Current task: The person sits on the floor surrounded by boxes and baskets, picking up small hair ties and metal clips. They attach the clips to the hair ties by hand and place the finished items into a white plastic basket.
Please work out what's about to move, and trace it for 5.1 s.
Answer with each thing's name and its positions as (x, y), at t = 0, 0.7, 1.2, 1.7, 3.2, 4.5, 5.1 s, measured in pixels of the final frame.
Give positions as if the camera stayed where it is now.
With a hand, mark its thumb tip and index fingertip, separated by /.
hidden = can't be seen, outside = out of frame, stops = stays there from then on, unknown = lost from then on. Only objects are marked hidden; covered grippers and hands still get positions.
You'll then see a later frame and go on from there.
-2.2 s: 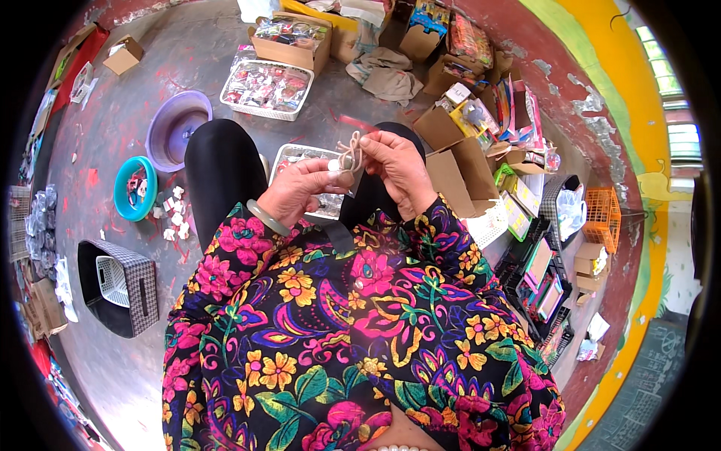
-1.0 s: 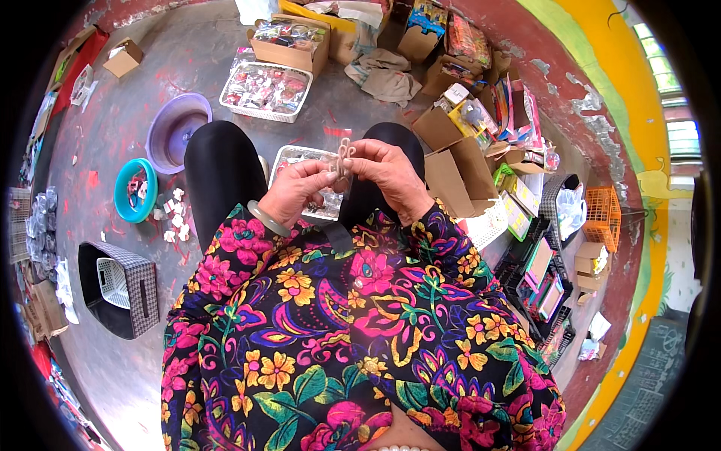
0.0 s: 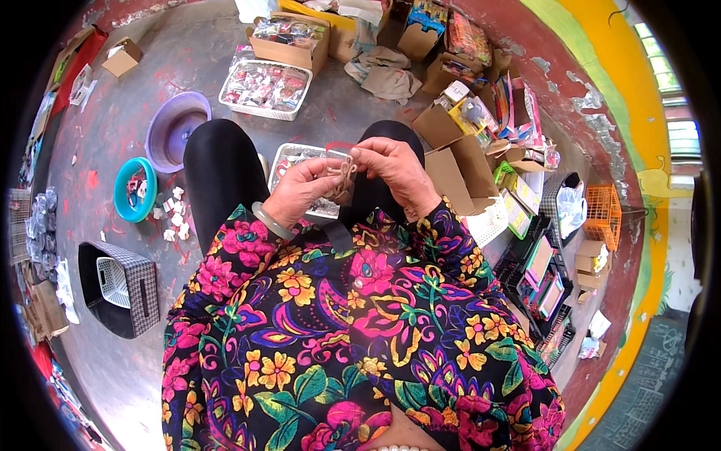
thin red adhesive backing strip: (339, 145) (350, 159) (332, 147) (329, 143) (330, 154) hidden hidden
left hand: (339, 177)/(348, 167) (340, 184)/(349, 178) (330, 174)/(337, 173) (320, 162)/(334, 162) (318, 161)/(329, 159) (325, 182)/(331, 175) (329, 181)/(336, 173)
right hand: (356, 152)/(353, 156) (355, 172)/(358, 171) (346, 161)/(346, 163) (344, 158)/(337, 156) (344, 164)/(340, 172) (335, 177)/(339, 175) (339, 177)/(341, 171)

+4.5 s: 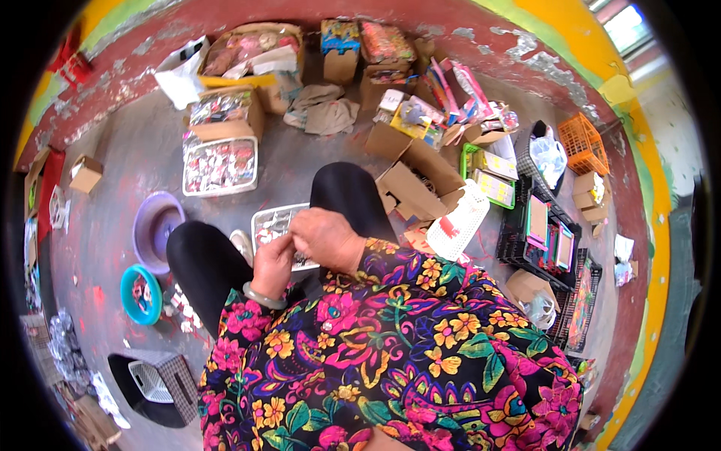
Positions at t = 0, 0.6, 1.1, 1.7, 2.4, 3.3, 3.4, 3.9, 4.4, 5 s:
left hand: (294, 241)/(298, 232) (296, 240)/(300, 231) (293, 240)/(300, 231) (297, 236)/(300, 226) (284, 232)/(296, 225) (275, 233)/(285, 225) stops
right hand: (298, 236)/(301, 233) (301, 234)/(301, 229) (301, 236)/(304, 232) (303, 227)/(302, 224) (355, 200)/(351, 200) (483, 261)/(483, 263) (479, 265)/(479, 265) (466, 276)/(472, 264) (466, 276)/(473, 274) (475, 266)/(475, 275)

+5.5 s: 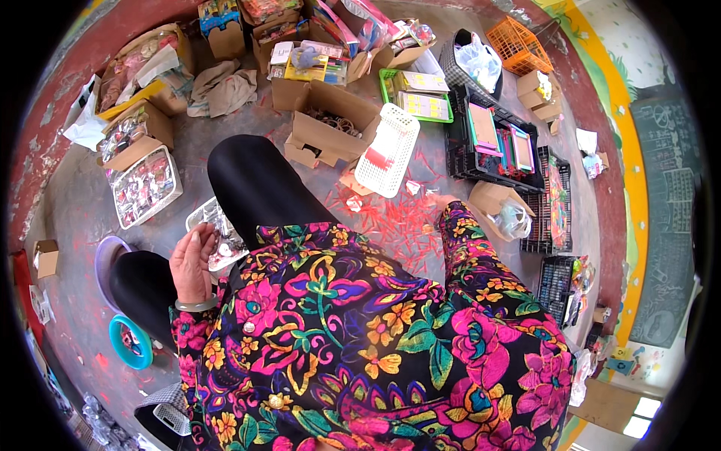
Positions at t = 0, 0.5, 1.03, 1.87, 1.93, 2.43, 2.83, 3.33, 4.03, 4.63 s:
small clear bag with beige hair tie: (210, 239) (205, 241) (194, 249) (205, 240) (206, 240) (215, 243) (213, 242) (212, 243) (209, 247) (204, 250)
left hand: (193, 237)/(201, 226) (191, 236)/(201, 225) (167, 250)/(179, 234) (186, 242)/(189, 230) (187, 243)/(193, 232) (187, 244)/(197, 233) (182, 248)/(194, 231) (190, 241)/(197, 231) (193, 247)/(198, 235) (188, 256)/(191, 247)
right hand: (436, 182)/(428, 191) (446, 150)/(439, 155) (201, 233)/(191, 221) (206, 223)/(203, 224) (207, 223)/(204, 223) (212, 222)/(203, 223) (220, 219)/(208, 227) (221, 222)/(207, 230) (209, 234)/(208, 231) (212, 233)/(210, 227)

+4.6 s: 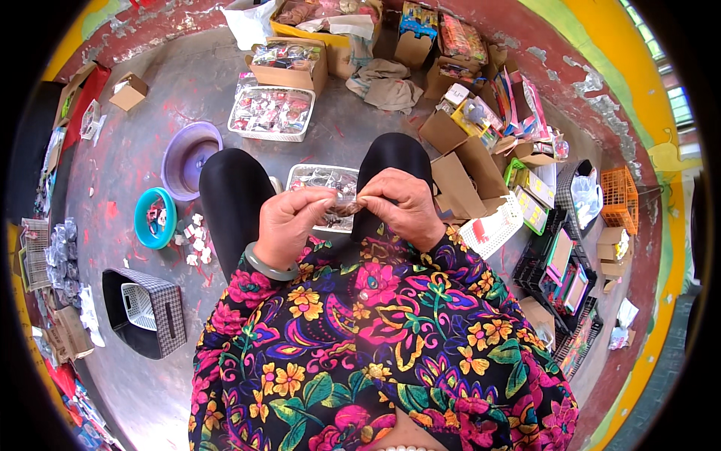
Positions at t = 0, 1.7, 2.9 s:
white plastic basket of packaged hair ties: (322, 194) (330, 208) (361, 154)
left hand: (324, 202)/(331, 196) (325, 218)/(325, 217) (343, 173)/(350, 171)
right hand: (365, 201)/(366, 196) (387, 162)/(385, 156) (389, 164)/(385, 158)

